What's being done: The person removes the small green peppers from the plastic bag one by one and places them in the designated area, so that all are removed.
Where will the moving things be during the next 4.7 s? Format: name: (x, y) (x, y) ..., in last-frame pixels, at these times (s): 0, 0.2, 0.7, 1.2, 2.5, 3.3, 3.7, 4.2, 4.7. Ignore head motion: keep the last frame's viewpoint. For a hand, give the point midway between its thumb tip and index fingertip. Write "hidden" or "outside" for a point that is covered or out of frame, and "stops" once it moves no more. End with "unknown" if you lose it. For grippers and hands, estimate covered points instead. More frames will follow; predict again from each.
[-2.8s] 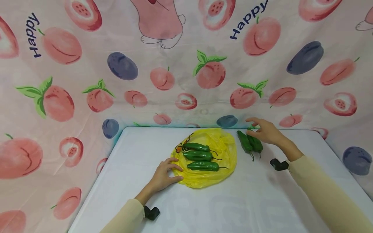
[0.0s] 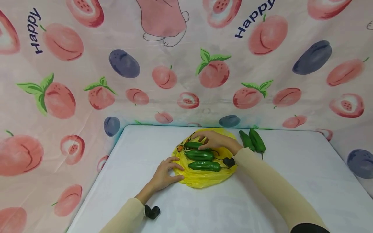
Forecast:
small green pepper: (196, 146) (196, 146) (196, 145) (197, 145) (198, 144) (202, 144) (202, 143) (203, 141) (202, 138)

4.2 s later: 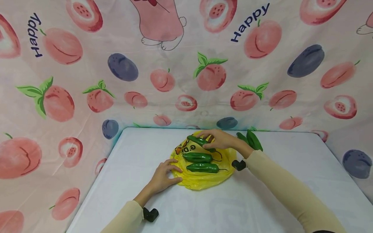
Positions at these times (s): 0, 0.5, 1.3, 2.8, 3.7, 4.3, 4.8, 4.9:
small green pepper: (200, 142) (199, 139) (199, 142) (204, 141) (206, 141) stops
right hand: (200, 142) (198, 139) (198, 141) (203, 140) (205, 141) stops

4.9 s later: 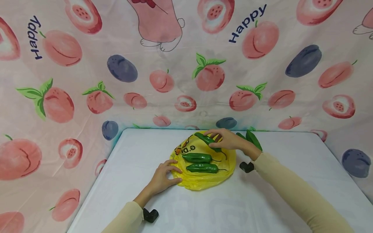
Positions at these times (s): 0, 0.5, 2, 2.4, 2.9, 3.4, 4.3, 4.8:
small green pepper: (208, 141) (213, 140) (241, 134) (248, 135) (255, 135) (262, 136) (265, 138) (266, 139)
right hand: (207, 140) (212, 139) (240, 135) (246, 134) (254, 134) (261, 134) (264, 135) (265, 136)

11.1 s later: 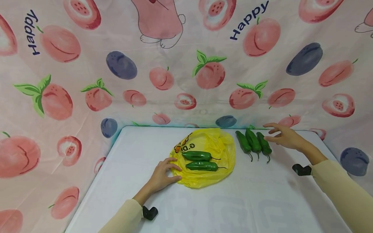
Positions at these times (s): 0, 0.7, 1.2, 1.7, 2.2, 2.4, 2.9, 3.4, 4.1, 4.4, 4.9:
right hand: (263, 132) (254, 129) (248, 127) (242, 126) (235, 125) (233, 125) (227, 125) (222, 125) (211, 128) (206, 131) (199, 136)

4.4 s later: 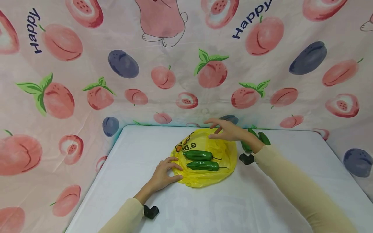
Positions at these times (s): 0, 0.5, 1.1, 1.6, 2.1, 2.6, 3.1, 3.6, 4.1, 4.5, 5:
right hand: (207, 130) (200, 135) (196, 139) (195, 141) (194, 144) (195, 148) (195, 151) (196, 153) stops

